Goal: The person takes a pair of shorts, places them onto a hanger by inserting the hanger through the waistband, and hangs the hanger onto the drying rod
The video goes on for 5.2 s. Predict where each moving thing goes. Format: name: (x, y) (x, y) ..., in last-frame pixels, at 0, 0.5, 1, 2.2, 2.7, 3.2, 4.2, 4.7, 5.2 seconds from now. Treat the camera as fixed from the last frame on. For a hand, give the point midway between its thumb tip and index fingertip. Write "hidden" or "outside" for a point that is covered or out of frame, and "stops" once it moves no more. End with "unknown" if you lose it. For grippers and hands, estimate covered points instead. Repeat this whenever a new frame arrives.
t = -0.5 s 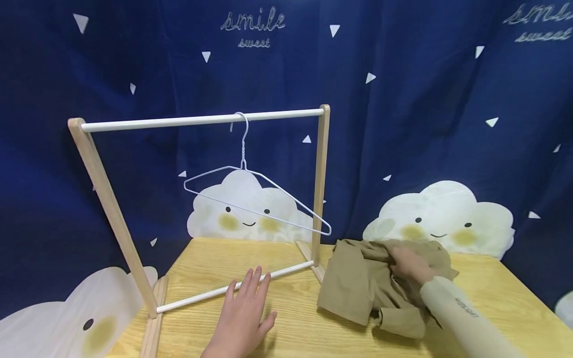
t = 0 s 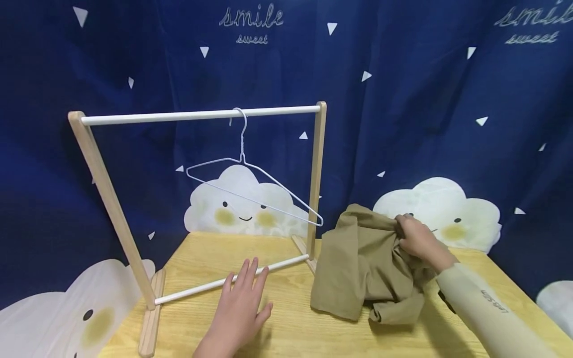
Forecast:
khaki drawstring shorts: (372, 264) (375, 251) (389, 238) (332, 313) (301, 327) (305, 317) (303, 337) (291, 334) (282, 329)
left hand: (272, 285) (276, 285) (276, 288) (259, 293) (253, 285) outside (309, 292) (264, 279) (225, 264)
right hand: (401, 233) (412, 204) (431, 184) (362, 256) (343, 289) (353, 280) (308, 297) (313, 277) (312, 283)

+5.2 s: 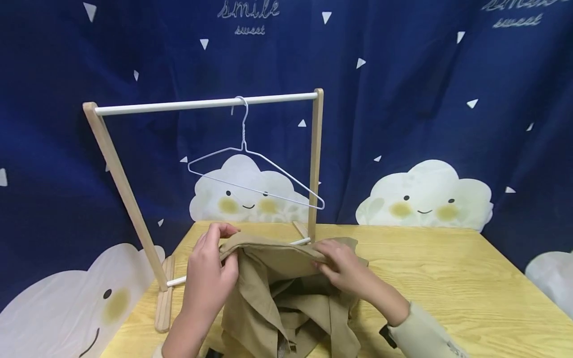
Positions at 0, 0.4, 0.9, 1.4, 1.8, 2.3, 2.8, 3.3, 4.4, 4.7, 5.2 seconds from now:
khaki drawstring shorts: (288, 298) (289, 302) (298, 306) (303, 300) (307, 291) (314, 281) (313, 286) (307, 292) (304, 300) (303, 300) (307, 297)
left hand: (234, 242) (254, 245) (289, 260) (283, 255) (284, 245) (282, 232) (270, 241) (261, 250) (304, 257) (307, 259) (296, 253)
right hand: (314, 259) (317, 250) (303, 259) (323, 255) (345, 248) (358, 225) (356, 232) (341, 248) (313, 261) (331, 263) (352, 258)

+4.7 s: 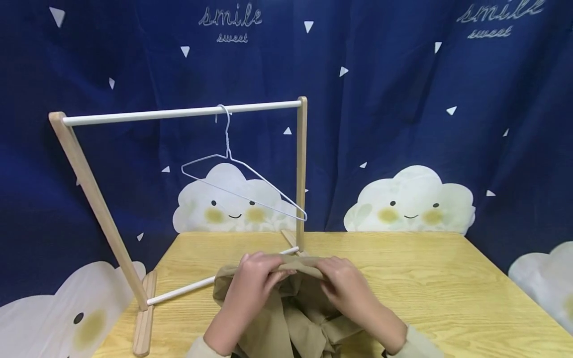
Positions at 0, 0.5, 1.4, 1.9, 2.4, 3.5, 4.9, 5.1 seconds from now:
khaki drawstring shorts: (291, 313) (295, 309) (306, 301) (296, 312) (295, 320) (297, 316) (303, 312) (301, 315)
left hand: (294, 270) (283, 264) (264, 261) (261, 264) (307, 277) (300, 264) (272, 260) (269, 264)
right hand: (319, 272) (340, 266) (345, 227) (325, 259) (310, 270) (318, 270) (311, 263) (303, 275)

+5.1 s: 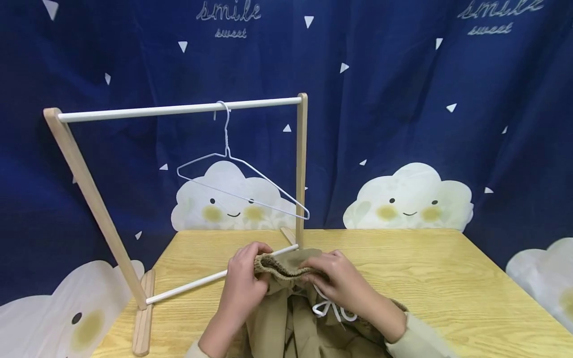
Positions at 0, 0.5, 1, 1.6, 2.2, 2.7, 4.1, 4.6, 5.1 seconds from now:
left hand: (270, 262) (289, 277) (290, 276) (273, 263) (263, 261) (266, 283) (287, 264) (277, 261) (275, 263)
right hand: (304, 273) (297, 276) (298, 277) (321, 279) (327, 268) (335, 255) (313, 274) (322, 280) (342, 259)

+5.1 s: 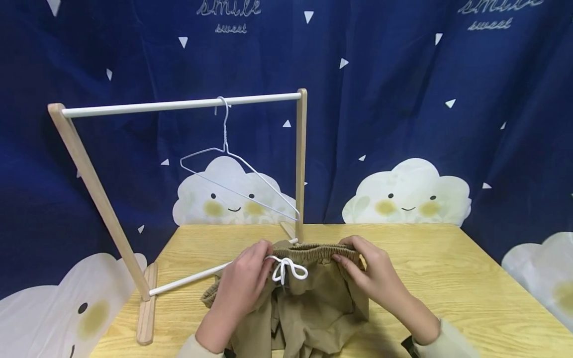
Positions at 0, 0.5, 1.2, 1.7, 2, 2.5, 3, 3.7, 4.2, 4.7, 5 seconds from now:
khaki drawstring shorts: (297, 303) (313, 295) (304, 308) (303, 307) (303, 309) (302, 298) (302, 293) (304, 286) (304, 292) stops
left hand: (275, 257) (281, 256) (269, 272) (277, 289) (277, 296) (279, 277) (279, 265) (270, 248) (266, 256) (238, 196) (223, 147)
right hand: (340, 253) (359, 225) (334, 260) (335, 265) (335, 267) (330, 255) (332, 248) (348, 220) (340, 237) (345, 241) (348, 245)

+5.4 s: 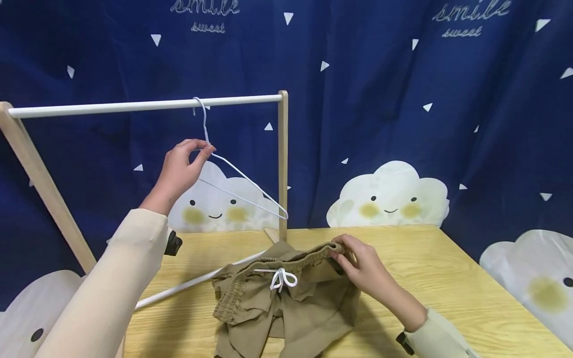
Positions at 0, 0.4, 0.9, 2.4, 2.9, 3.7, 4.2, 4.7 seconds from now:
white wire hanger: (213, 171) (214, 171) (213, 156) (227, 239) (246, 242) (265, 245) (273, 250) (277, 253)
left hand: (215, 149) (216, 152) (218, 139) (232, 229) (249, 232) (269, 234) (277, 238) (281, 241)
right hand: (335, 250) (334, 252) (333, 253) (338, 246) (333, 245) (329, 241) (322, 247) (320, 247)

